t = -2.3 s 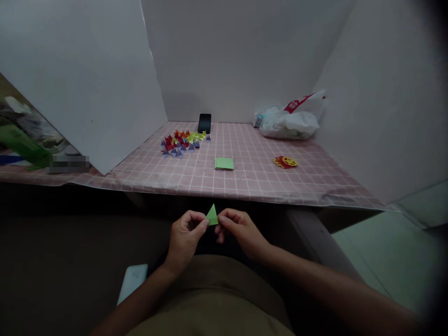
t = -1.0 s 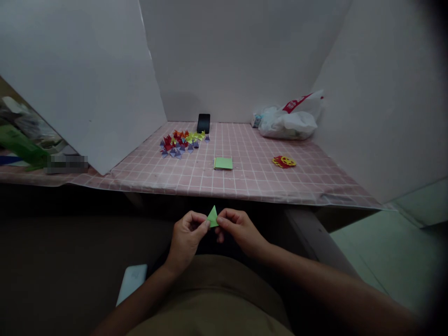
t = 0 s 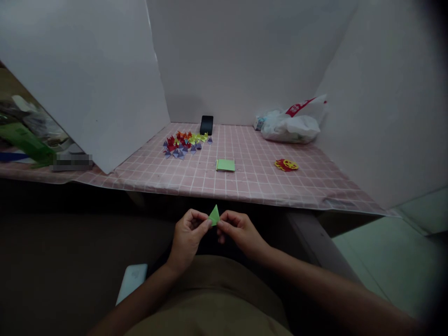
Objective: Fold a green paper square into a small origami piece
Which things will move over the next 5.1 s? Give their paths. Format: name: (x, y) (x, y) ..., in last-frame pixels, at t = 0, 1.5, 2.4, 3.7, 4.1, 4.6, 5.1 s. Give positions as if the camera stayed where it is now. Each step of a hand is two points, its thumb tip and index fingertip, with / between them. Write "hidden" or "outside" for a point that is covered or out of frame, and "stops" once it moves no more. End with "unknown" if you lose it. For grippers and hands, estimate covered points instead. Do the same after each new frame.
small folded green paper: (215, 217) (219, 233) (213, 226) (211, 227) (213, 222) (220, 221) (222, 223)
left hand: (211, 220)/(207, 220) (220, 230)/(215, 241) (212, 221)/(215, 231) (213, 228)/(214, 231) (210, 227)/(214, 230) (215, 225)/(220, 231) (215, 230)/(221, 229)
right hand: (216, 222)/(220, 229) (217, 219)/(222, 231) (216, 224)/(220, 230) (214, 225)/(217, 229) (213, 230)/(211, 216) (223, 225)/(220, 211) (225, 224)/(219, 218)

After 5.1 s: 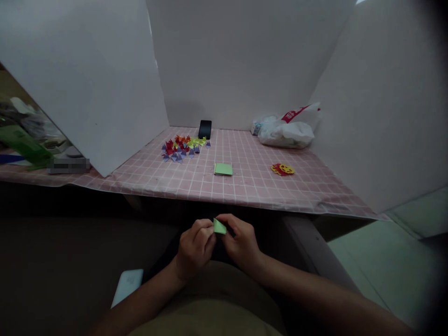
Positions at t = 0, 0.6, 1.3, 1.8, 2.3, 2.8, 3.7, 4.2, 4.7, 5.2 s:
small folded green paper: (219, 227) (218, 236) (218, 237) (218, 237) (213, 236) (213, 233) (212, 222) (209, 227) (212, 230) (213, 230)
left hand: (212, 234)/(218, 234) (215, 223)/(218, 230) (214, 228)/(211, 239) (212, 226)/(211, 238) (211, 226)/(212, 234) (208, 225)/(207, 236) (208, 226)/(207, 226) (209, 229)/(206, 222) (210, 230)/(208, 225) (211, 231)/(212, 227)
right hand: (222, 228)/(216, 222) (219, 231)/(215, 233) (222, 232)/(215, 234) (224, 233)/(213, 229) (221, 231)/(213, 225) (218, 228)/(214, 221) (216, 228)/(216, 231) (217, 227)/(218, 236) (217, 227)/(217, 233) (217, 229)/(218, 229)

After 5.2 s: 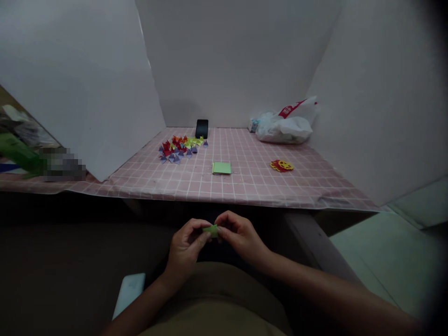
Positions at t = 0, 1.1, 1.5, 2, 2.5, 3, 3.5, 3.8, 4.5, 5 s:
small folded green paper: (213, 231) (212, 238) (213, 239) (214, 240) (213, 242) (211, 242) (210, 241) (211, 242) (208, 236) (209, 236)
left hand: (210, 232)/(211, 228) (210, 231)/(209, 239) (210, 231)/(211, 237) (211, 230)/(211, 237) (213, 231)/(214, 232) (213, 231)/(212, 237) (211, 233)/(210, 237) (213, 234)/(211, 239) (207, 229)/(206, 233) (211, 229)/(209, 234)
right hand: (216, 230)/(217, 229) (213, 234)/(216, 235) (214, 234)/(217, 239) (215, 234)/(218, 238) (215, 235)/(218, 239) (213, 237)/(214, 239) (213, 238)/(216, 242) (214, 239)/(215, 243) (210, 240)/(210, 234) (211, 238)/(214, 245)

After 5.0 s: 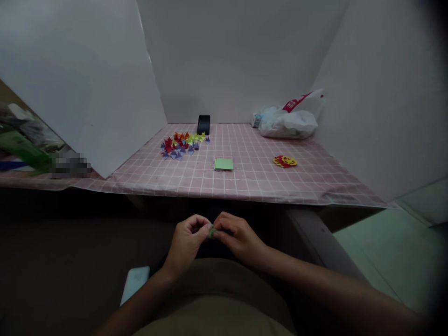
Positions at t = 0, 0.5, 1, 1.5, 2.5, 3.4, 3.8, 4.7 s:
small folded green paper: (211, 231) (213, 234) (214, 237) (213, 229) (215, 224) (214, 227) (214, 229) (215, 220)
left hand: (213, 225)/(211, 230) (213, 227)/(214, 232) (213, 228)/(214, 233) (210, 220)/(210, 226) (209, 217)/(209, 223) (211, 221)/(211, 228) (213, 221)/(214, 227) (215, 221)/(213, 223)
right hand: (213, 234)/(216, 240) (216, 230)/(220, 238) (216, 230)/(220, 237) (213, 227)/(218, 225) (212, 228)/(222, 233) (217, 223)/(220, 230) (216, 225)/(219, 232) (218, 221)/(219, 228)

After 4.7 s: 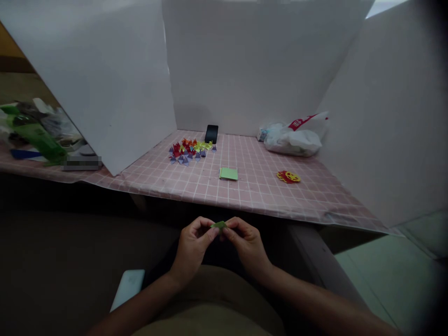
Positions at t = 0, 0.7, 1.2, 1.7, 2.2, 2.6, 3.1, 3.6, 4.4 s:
small folded green paper: (219, 227) (221, 229) (219, 230) (219, 232) (219, 240) (223, 246) (222, 239) (219, 234) (214, 237)
left hand: (219, 228)/(217, 230) (219, 229)/(219, 235) (219, 230)/(216, 241) (215, 231)/(212, 242) (212, 239)/(216, 240) (218, 240)/(215, 247) (219, 235)/(215, 245) (216, 232)/(212, 242) (214, 227)/(213, 238)
right hand: (223, 228)/(223, 236) (224, 225)/(229, 232) (222, 227)/(226, 234) (223, 230)/(227, 238) (225, 242)/(223, 245) (219, 235)/(223, 243) (219, 229)/(226, 242) (221, 225)/(225, 238) (218, 234)/(221, 244)

